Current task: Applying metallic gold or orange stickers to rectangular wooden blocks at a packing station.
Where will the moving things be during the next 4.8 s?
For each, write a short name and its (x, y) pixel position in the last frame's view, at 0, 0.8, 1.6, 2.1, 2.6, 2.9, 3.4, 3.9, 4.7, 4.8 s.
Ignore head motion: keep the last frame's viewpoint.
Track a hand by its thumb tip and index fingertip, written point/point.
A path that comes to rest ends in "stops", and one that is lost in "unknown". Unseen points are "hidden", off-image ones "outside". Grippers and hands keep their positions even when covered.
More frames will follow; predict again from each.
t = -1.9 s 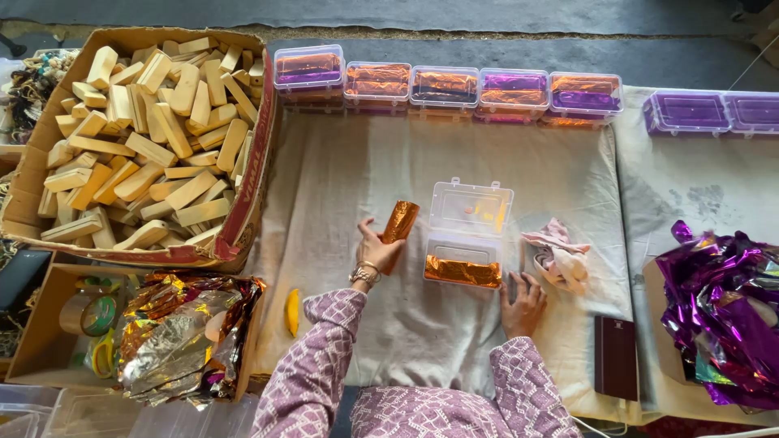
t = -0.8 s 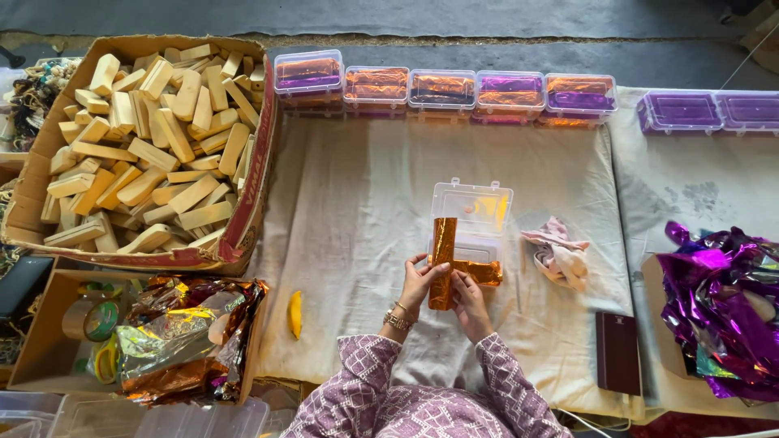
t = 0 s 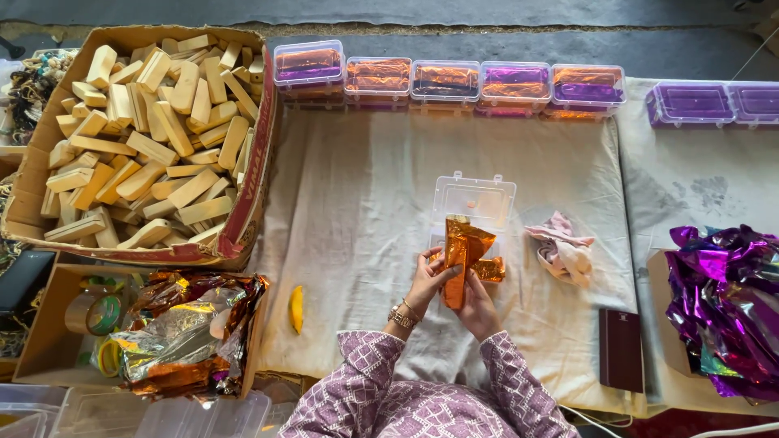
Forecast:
orange foil-wrapped block: (456, 262) (451, 265) (464, 239) stops
left hand: (456, 268)/(440, 248) (438, 257)/(428, 236) (437, 228)/(440, 227) (442, 228)/(435, 225) (441, 229)/(432, 216) (437, 232)/(426, 220) (434, 239)/(424, 224) (433, 240)/(428, 230) (431, 237)/(427, 234) (430, 233)/(428, 230)
right hand: (474, 272)/(458, 263) (466, 271)/(467, 268) (478, 238)/(481, 235) (476, 236)/(479, 231) (472, 235)/(478, 232) (486, 241)/(491, 232) (495, 246)/(505, 234) (494, 249)/(492, 240) (503, 243)/(504, 232) (504, 240)/(515, 225)

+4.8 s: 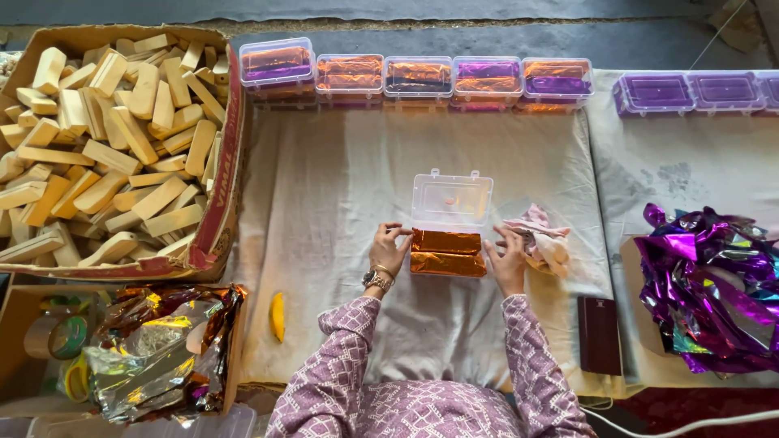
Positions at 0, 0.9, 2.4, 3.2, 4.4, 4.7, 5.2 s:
left hand: (411, 236)/(409, 233) (410, 231)/(399, 216) (430, 239)/(412, 220) (414, 247)/(409, 234) (411, 245)/(400, 230) (424, 256)/(402, 228) (471, 274)/(476, 241)
right hand: (484, 241)/(495, 225) (474, 239)/(492, 216) (495, 235)/(493, 226) (479, 247)/(483, 231) (473, 243)/(477, 231) (516, 233)/(533, 219) (518, 246)/(529, 225)

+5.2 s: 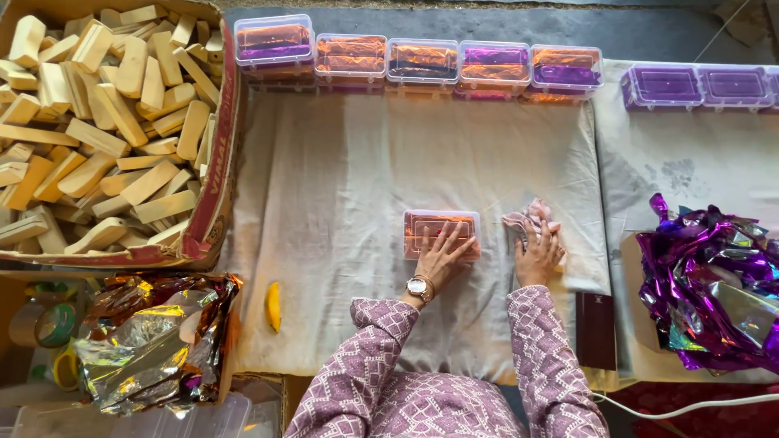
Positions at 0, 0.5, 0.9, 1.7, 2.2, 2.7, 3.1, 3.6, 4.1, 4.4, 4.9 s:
pink cloth: (536, 226) (536, 225) (535, 225) (534, 224) (484, 228) (449, 227) (414, 241) (426, 231) (468, 224) (418, 241) (445, 227)
left hand: (467, 268)/(474, 235) (464, 258)/(478, 236) (465, 255)/(476, 235) (462, 254)/(473, 237) (428, 266)/(397, 223) (418, 263)/(401, 226) (411, 258)/(409, 236) (419, 263)/(405, 230) (419, 263)/(401, 226) (413, 260)/(409, 237) (420, 263)/(403, 226)
right hand: (515, 240)/(527, 219) (516, 239)/(528, 218) (516, 239)/(528, 219) (518, 239)/(526, 220) (492, 233)/(492, 228) (451, 245)/(445, 226) (412, 259)/(406, 239) (420, 243)/(416, 218) (455, 229)/(460, 205) (409, 257)/(408, 233) (436, 236)/(436, 210)

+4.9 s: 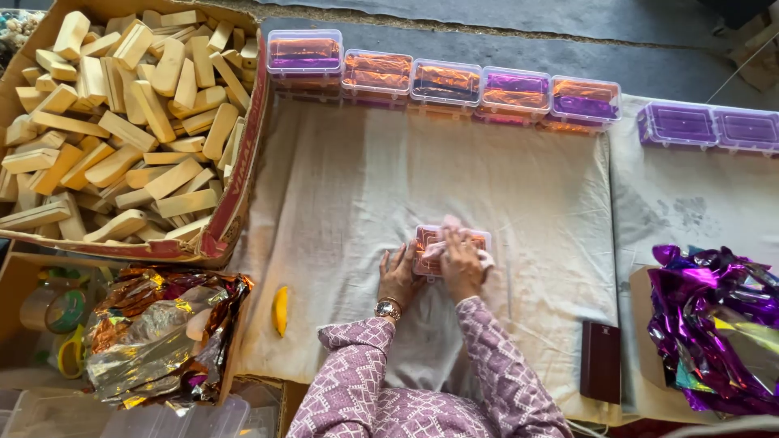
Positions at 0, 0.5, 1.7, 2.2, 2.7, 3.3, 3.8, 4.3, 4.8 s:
pink cloth: (455, 245) (477, 244) (445, 266) (428, 263) (455, 243) (473, 244) (470, 252) (463, 267) (426, 263)
left hand: (428, 279)/(413, 240) (427, 279)/(412, 241) (418, 273)/(412, 242) (417, 276)/(418, 252) (430, 284)/(413, 244) (428, 281)/(411, 242) (427, 282)/(411, 242) (428, 284)/(411, 246) (417, 280)/(415, 257)
right hand: (446, 252)/(448, 227) (471, 259)/(473, 233) (437, 282)/(437, 257) (419, 272)/(420, 248) (449, 250)/(453, 228) (459, 253)/(463, 229) (463, 265)/(464, 241) (455, 278)/(452, 256) (418, 278)/(416, 253)

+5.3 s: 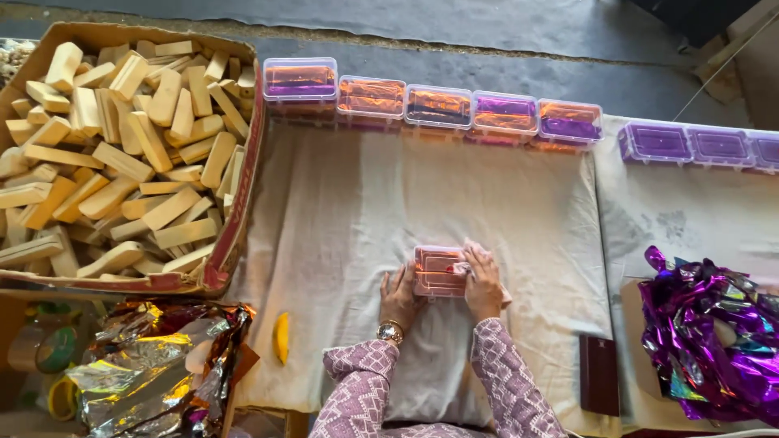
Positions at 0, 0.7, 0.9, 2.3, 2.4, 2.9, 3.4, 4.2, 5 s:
clear plastic box with hinged lid: (449, 271) (449, 274) (446, 275) (392, 93) stops
pink cloth: (476, 265) (493, 284) (492, 283) (495, 270) (496, 272) (509, 268) (510, 274) (508, 272) (506, 287)
left hand: (427, 298)/(410, 261) (456, 300)/(471, 269) (450, 294)/(470, 274) (400, 114)/(415, 95) (398, 112)/(412, 93) (386, 112)/(404, 89) (351, 141)/(335, 89) (422, 144)/(414, 112) (424, 375)/(420, 353)
right hand: (469, 275)/(467, 251) (486, 289)/(489, 273) (483, 289)/(485, 273) (489, 282)/(492, 266) (490, 281)/(493, 266) (501, 279)/(504, 265) (503, 283)/(505, 268) (501, 282)/(505, 267) (498, 293)/(501, 279)

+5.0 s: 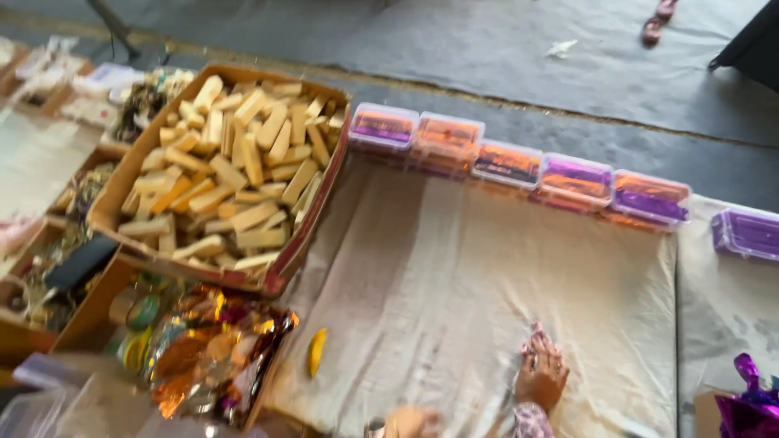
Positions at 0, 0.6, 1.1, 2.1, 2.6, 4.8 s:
pink cloth: (538, 343) (553, 328) (551, 322) (537, 329) (536, 341) (529, 330)
pair of plain wooden blocks: (260, 238) (260, 238) (260, 238) (253, 201) (285, 217) (467, 315)
left hand: (437, 417)/(437, 393) (242, 325)/(235, 317) (221, 240)/(220, 238) (270, 210)/(236, 193) (300, 230)/(290, 214) unknown
right hand: (529, 347)/(534, 333) (546, 329)/(545, 317) (539, 321)/(541, 316) (534, 339)/(538, 328) (525, 344)/(533, 332) (518, 340)/(527, 325)

